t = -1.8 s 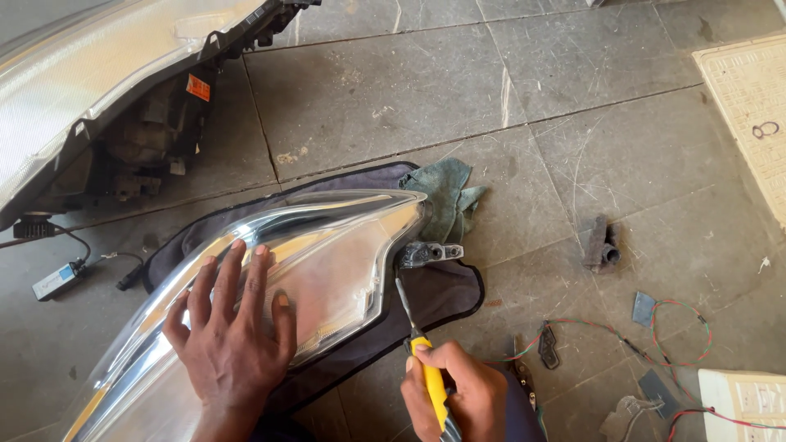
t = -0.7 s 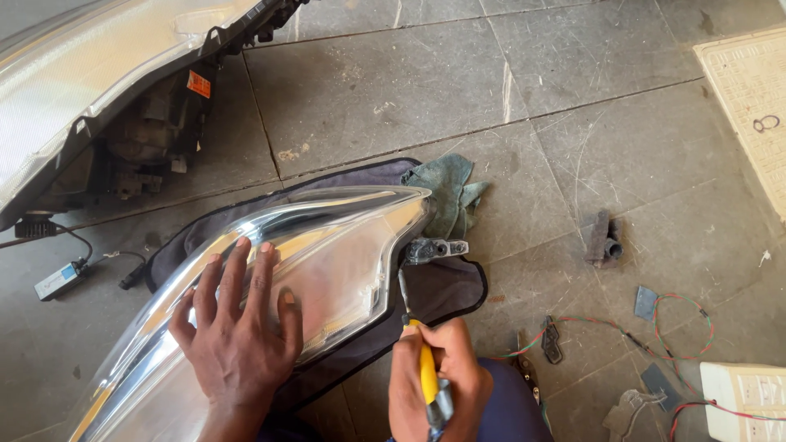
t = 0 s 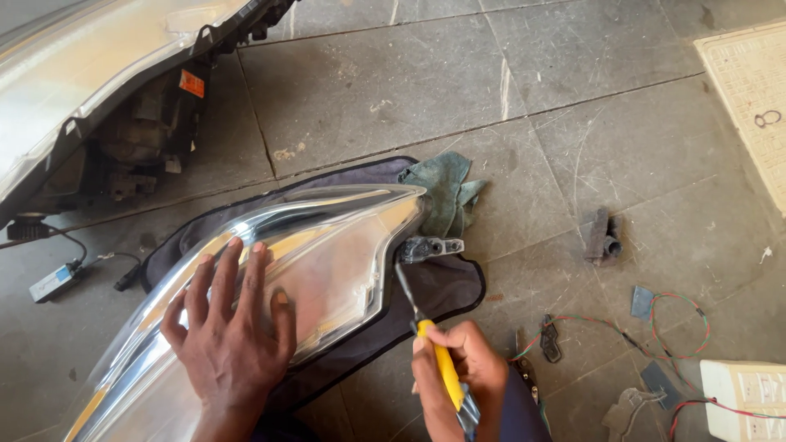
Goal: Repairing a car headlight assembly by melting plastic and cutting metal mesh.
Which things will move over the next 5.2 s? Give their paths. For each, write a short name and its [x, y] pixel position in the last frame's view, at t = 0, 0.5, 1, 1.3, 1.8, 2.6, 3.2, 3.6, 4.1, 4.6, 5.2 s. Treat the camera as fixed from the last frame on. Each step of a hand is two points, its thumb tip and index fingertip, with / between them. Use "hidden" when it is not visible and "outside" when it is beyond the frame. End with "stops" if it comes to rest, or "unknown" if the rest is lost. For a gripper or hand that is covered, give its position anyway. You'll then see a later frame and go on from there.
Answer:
yellow-handled soldering iron: [432, 344] [398, 339] [408, 348] [443, 352] [642, 288] [621, 266] stops
green cloth rag: [443, 192] [443, 192] [443, 192] [443, 192] [443, 192] [443, 192] [452, 197] [499, 216] [437, 239] [438, 243] [427, 252]
left hand: [278, 296]/[259, 249] [277, 295]/[255, 247] [276, 293]/[254, 245] [273, 293]/[251, 249] [170, 267]/[170, 271] [271, 306]/[252, 260] [278, 306]/[257, 259] [275, 306]/[255, 255] [273, 303]/[250, 252] [279, 307]/[256, 256] [276, 309]/[252, 256]
right hand: [420, 344]/[427, 347] [385, 333]/[398, 340] [400, 344]/[412, 350] [450, 346]/[459, 344] [634, 275]/[638, 274] [452, 224]/[462, 226] [437, 223]/[446, 210] [497, 242]/[511, 214] [384, 311]/[416, 245] [389, 303]/[432, 253] [343, 306]/[419, 248]

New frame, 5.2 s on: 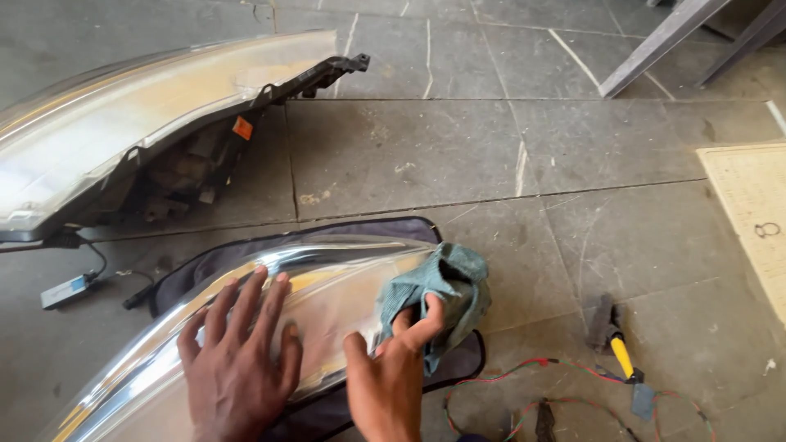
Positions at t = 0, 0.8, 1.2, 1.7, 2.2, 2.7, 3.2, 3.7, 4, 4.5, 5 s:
green cloth rag: [438, 295] [437, 288] [444, 289] [494, 243] [482, 246] stops
right hand: [353, 335]/[431, 290] [376, 341]/[423, 304] [392, 322]/[433, 305] [552, 241]/[557, 228] [468, 297]/[466, 290] [467, 297]/[465, 291] [465, 296]/[463, 293] [467, 293]/[466, 289] [473, 293]/[486, 290] [470, 295]/[495, 297] [471, 295]/[495, 298]

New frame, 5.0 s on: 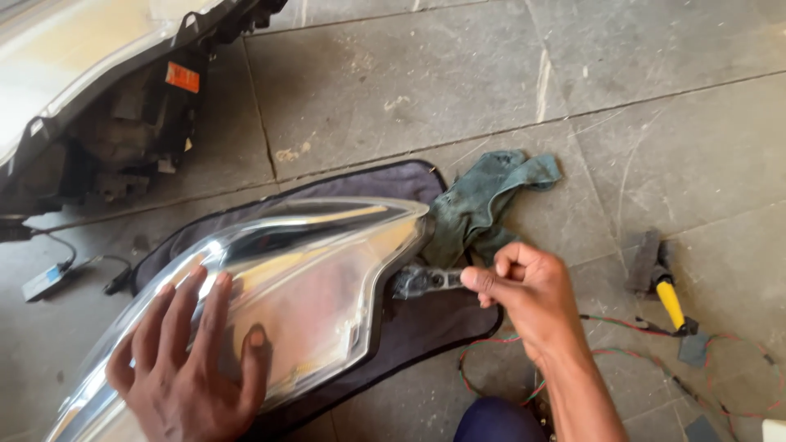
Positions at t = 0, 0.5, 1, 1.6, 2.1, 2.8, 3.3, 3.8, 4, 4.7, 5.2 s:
yellow-handled soldering iron: [667, 296] [683, 303] [675, 305] [664, 272] [566, 250] [550, 241] [546, 239] [541, 240] [540, 239] [550, 241] [544, 234]
left hand: [253, 325]/[222, 275] [242, 329]/[215, 285] [244, 347]/[212, 295] [246, 347]/[215, 288] [250, 347]/[221, 291] [248, 346]/[218, 290] [245, 345]/[216, 291] [245, 349]/[219, 292] stops
right hand: [469, 272]/[500, 274] [658, 326]/[671, 336] [673, 315]/[686, 314] [680, 277]/[661, 264] [563, 257]/[548, 243] [542, 250]/[529, 241] [538, 249]/[527, 236] [533, 252]/[524, 239] [533, 251]/[522, 238] [551, 252]/[540, 239] [537, 243]/[530, 234]

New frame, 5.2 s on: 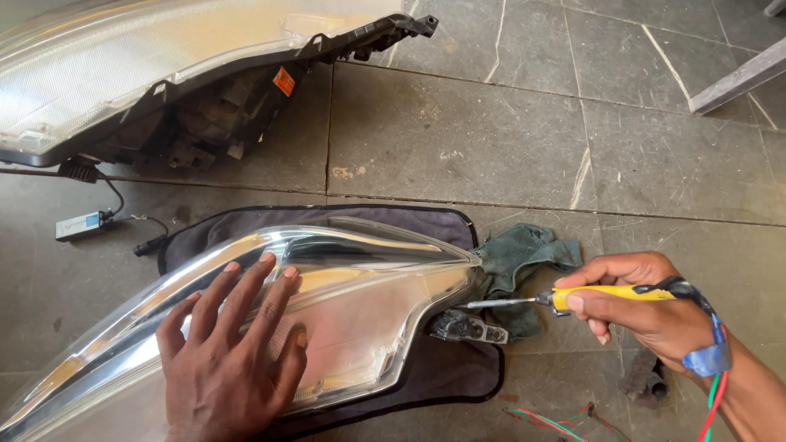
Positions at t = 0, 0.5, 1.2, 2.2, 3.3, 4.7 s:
yellow-handled soldering iron: [575, 297] [579, 296] [569, 295] [560, 309] [598, 318] [582, 283]
right hand: [575, 302]/[566, 294] [581, 298]/[573, 291] [571, 297]/[563, 289] [578, 287]/[570, 303] [613, 312]/[592, 308] [582, 273]/[573, 278]

